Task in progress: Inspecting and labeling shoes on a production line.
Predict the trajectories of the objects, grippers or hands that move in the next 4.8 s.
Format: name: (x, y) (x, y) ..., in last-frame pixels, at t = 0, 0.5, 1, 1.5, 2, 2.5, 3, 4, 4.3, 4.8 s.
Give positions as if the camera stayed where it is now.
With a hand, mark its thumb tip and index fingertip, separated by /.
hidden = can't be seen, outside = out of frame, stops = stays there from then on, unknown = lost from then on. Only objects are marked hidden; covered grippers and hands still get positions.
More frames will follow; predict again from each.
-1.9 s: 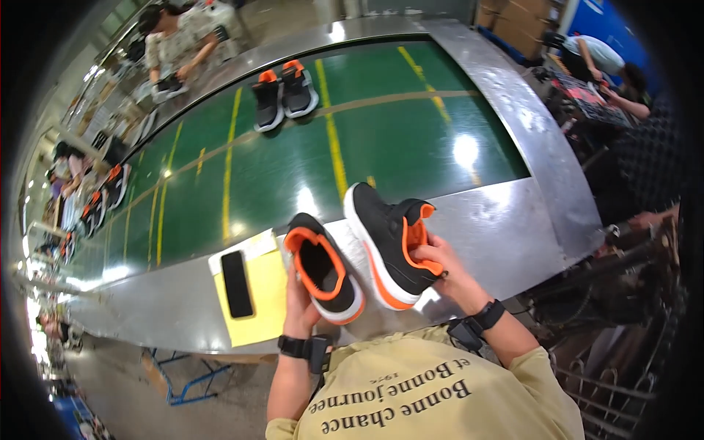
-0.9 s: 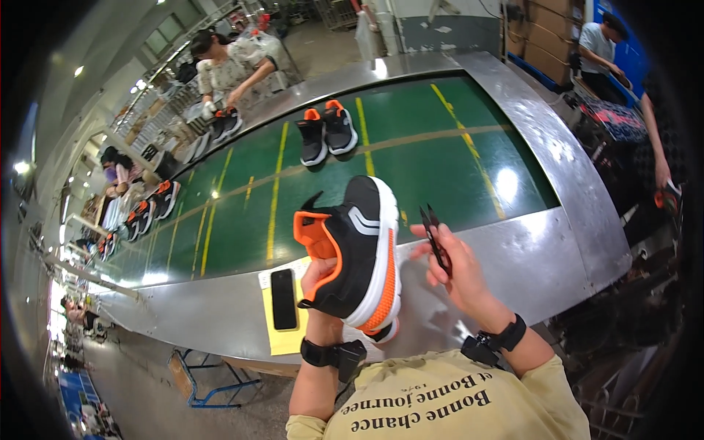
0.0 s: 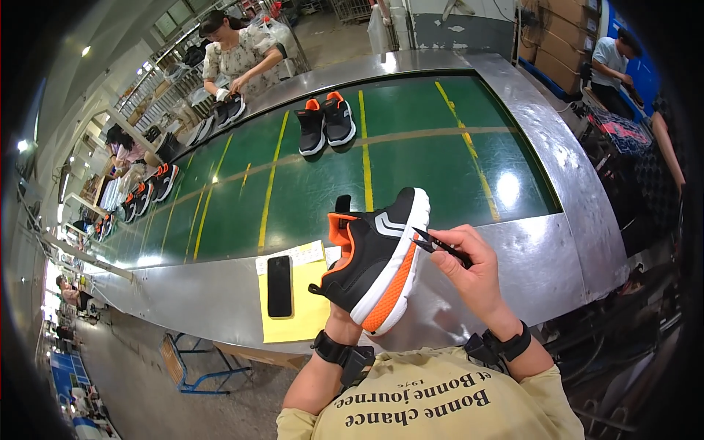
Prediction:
black and orange sneaker: (375, 279) (375, 279) (375, 279) (375, 279) (375, 279) (375, 279) (375, 279) (401, 263) (389, 272) (390, 275)
black and orange sneaker: (372, 260) (392, 244) (430, 267) (442, 262) stops
black and red thread snips: (442, 247) (487, 230) (469, 267) (449, 260) (462, 265) stops
left hand: (347, 252)/(379, 241) (385, 283)/(368, 227) (420, 277)/(410, 247) (319, 245)/(320, 241) (335, 245)/(336, 242) (391, 264)/(390, 256) (397, 273)/(386, 263) (420, 285)/(397, 282) (399, 301)/(383, 297) (403, 303)/(385, 296)
right hand: (433, 256)/(433, 234) (456, 248)/(457, 230) (483, 277)/(482, 261) (477, 262)/(474, 249) (485, 248)/(484, 236) (404, 265)/(396, 255) (422, 275)/(414, 267) (427, 291)/(429, 288) (418, 287)/(416, 287) (420, 300)/(422, 296)

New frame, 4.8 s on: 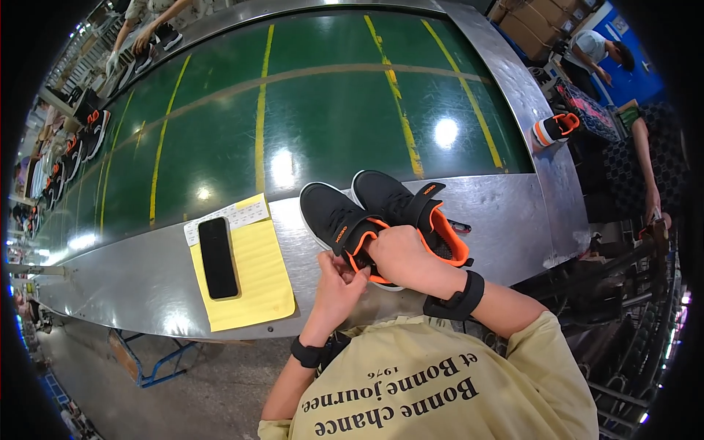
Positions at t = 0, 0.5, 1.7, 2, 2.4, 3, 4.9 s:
black and orange sneaker: (344, 231) (342, 226) (389, 175) (353, 54) (360, 22) (359, 33) (359, 33)
black and orange sneaker: (409, 214) (409, 214) (328, 146) (315, 99) (330, 48) (310, 34) (310, 34)
black and orange sneaker: (556, 129) (556, 129) (556, 129) (556, 129) (556, 129) (448, 123) (307, 240)
black and orange sneaker: hidden hidden (490, 118) (490, 118) (490, 118) (481, 117) (388, 213)
left hand: (365, 268)/(341, 259) (366, 269)/(342, 257) (297, 262)/(295, 257) (293, 280)/(290, 277) (299, 290)/(296, 287) (293, 274)/(289, 273) (291, 268)/(306, 253)
right hand: (383, 262)/(385, 256) (378, 262)/(380, 255) (322, 198)/(331, 188) (325, 57)/(331, 61) (324, 0)/(340, 0) (446, 172)/(453, 148) (410, 234)/(399, 222)

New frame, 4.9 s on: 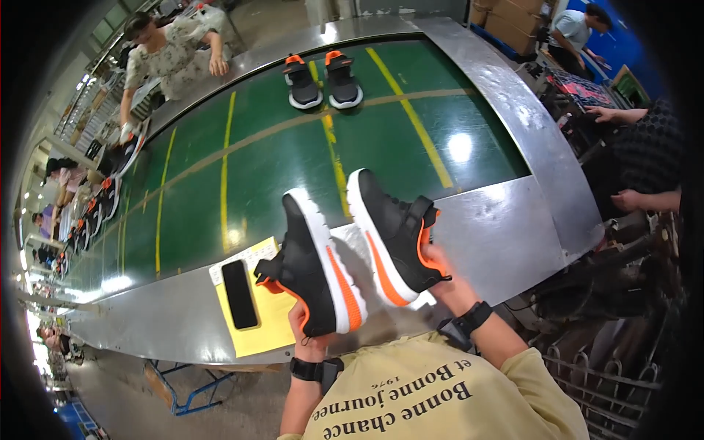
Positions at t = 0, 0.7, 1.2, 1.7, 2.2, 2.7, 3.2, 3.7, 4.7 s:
black and orange sneaker: (316, 267) (325, 250) (342, 259) (331, 255) (342, 249) (344, 245) (341, 256) (347, 266) (347, 266)
black and orange sneaker: (391, 236) (406, 228) (421, 233) (421, 225) (398, 230) (404, 228) (393, 238) (387, 242) (387, 242)
left hand: (311, 295)/(323, 281) (312, 286)/(306, 260) (320, 264)/(293, 253) (303, 255)/(328, 244) (318, 253)/(343, 240) (312, 267)/(331, 251) (314, 270)/(332, 255) (282, 257)/(279, 248) (299, 239)/(296, 232)
right hand: (415, 253)/(404, 243) (425, 247)/(419, 221) (440, 226)/(444, 209) (438, 213)/(416, 214) (417, 221)/(390, 223) (424, 231)/(419, 235) (419, 235)/(407, 239) (455, 243)/(454, 226) (438, 232)/(435, 213)

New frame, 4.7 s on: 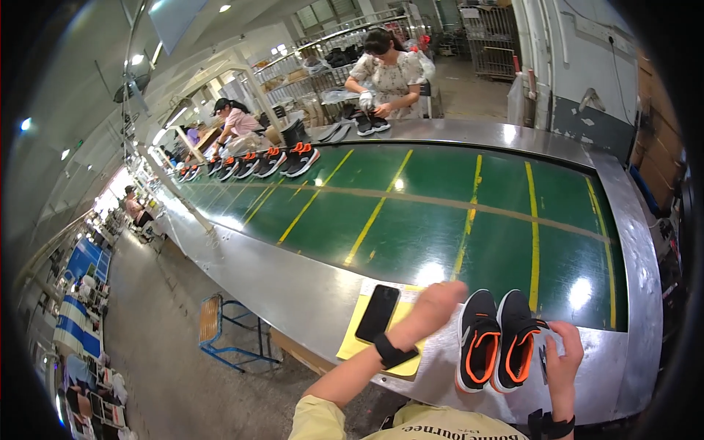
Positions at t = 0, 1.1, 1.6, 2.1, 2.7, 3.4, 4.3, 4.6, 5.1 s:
black and orange sneaker: (479, 340) (479, 340) (478, 334) (475, 330) (473, 330) (471, 335) (477, 331) (480, 330) (540, 247)
black and orange sneaker: (515, 340) (515, 340) (515, 340) (515, 340) (515, 340) (516, 337) (517, 332) (519, 327) (534, 284)
small white sticker: hidden (490, 351) (491, 357) hidden hidden (469, 352) (469, 352) (469, 352) hidden
left hand: (458, 298)/(459, 292) (481, 352)/(488, 315) (469, 351)/(459, 321) (457, 352)/(448, 325) (459, 354)/(450, 325) (457, 354)/(451, 334) (450, 333)/(458, 331) (453, 357)/(448, 359) (457, 361)/(454, 362)
right hand: (548, 342)/(554, 326) (495, 356)/(501, 343) (496, 355)/(496, 353) (471, 356)/(474, 353) (465, 361)/(468, 358) (522, 354)/(532, 333) (521, 355)/(529, 337) (479, 385)/(491, 361) (544, 253)/(541, 256)

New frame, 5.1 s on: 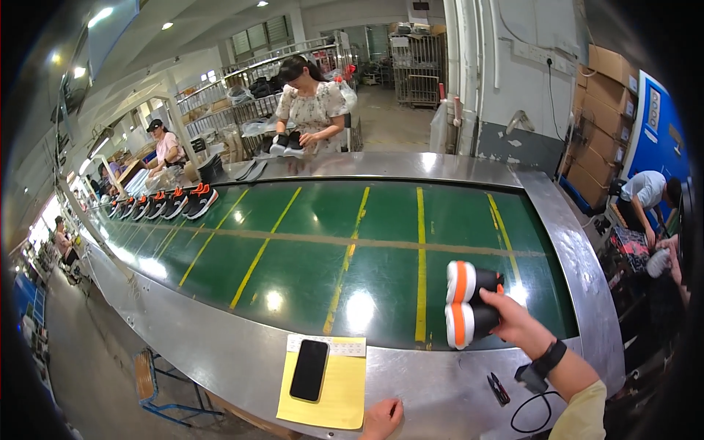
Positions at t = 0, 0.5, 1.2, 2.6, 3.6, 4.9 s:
black and orange sneaker: (474, 283) (472, 219) (297, 162) stops
black and orange sneaker: (473, 323) (449, 223) (302, 177) stops
black and red thread snips: (498, 389) (498, 389) (499, 380) (510, 398) stops
left hand: (402, 403)/(399, 403) (402, 416)/(402, 411) (404, 398)/(402, 398) (342, 370)/(315, 348) (361, 380)/(329, 360) (280, 370)/(248, 353)
right hand: (481, 291)/(476, 292) (464, 193)/(463, 190) (491, 386)/(495, 370) (391, 339)/(391, 328) (388, 343)/(387, 343) (572, 292)/(573, 276)

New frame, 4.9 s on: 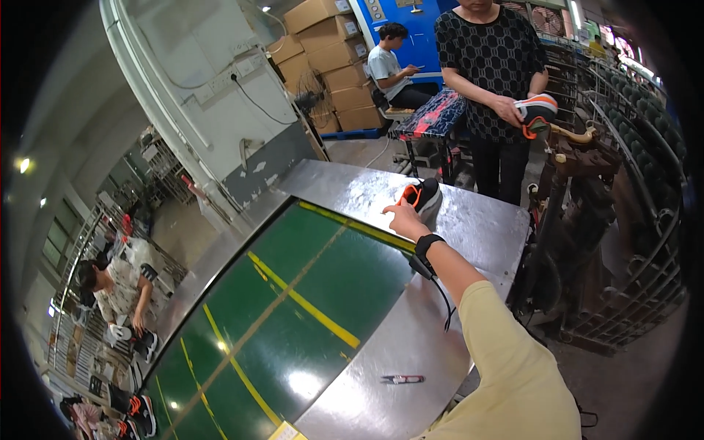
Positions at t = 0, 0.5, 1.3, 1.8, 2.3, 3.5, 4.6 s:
black and orange sneaker: (420, 201) (412, 216) (317, 404) (315, 397) (317, 395) (327, 391) (319, 422)
black and orange sneaker: (536, 113) (536, 113) (536, 113) (536, 113) (536, 113) (433, 306) (355, 413)
left hand: outside outside (340, 413)/(316, 417) (341, 397)/(307, 397) (343, 406)/(313, 403) (343, 399)/(319, 395) (324, 439)/(321, 427)
right hand: (395, 223)/(385, 212) (403, 236)/(394, 211) (357, 414)/(340, 405) (342, 394)/(343, 390) (349, 398)/(353, 387) (447, 282)/(452, 252) (398, 373)/(390, 357)

